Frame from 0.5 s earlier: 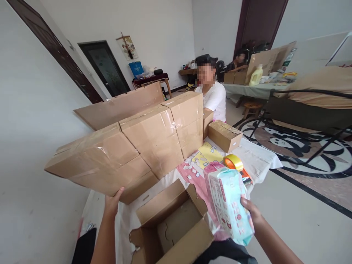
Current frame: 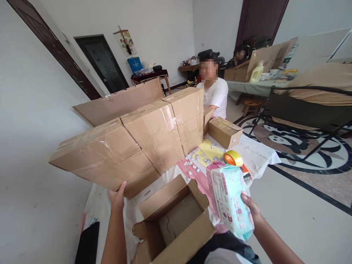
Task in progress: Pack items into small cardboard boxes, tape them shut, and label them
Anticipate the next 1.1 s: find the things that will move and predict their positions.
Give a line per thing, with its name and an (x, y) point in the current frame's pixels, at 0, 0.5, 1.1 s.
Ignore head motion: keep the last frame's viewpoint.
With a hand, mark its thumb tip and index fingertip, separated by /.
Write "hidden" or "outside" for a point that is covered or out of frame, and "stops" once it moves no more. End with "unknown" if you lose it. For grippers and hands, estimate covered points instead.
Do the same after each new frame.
teal and pink soft pack of wipes: (231, 200) (199, 215) (162, 232)
left hand: (126, 180)/(117, 178) (122, 187)/(104, 186) (138, 234)/(139, 228)

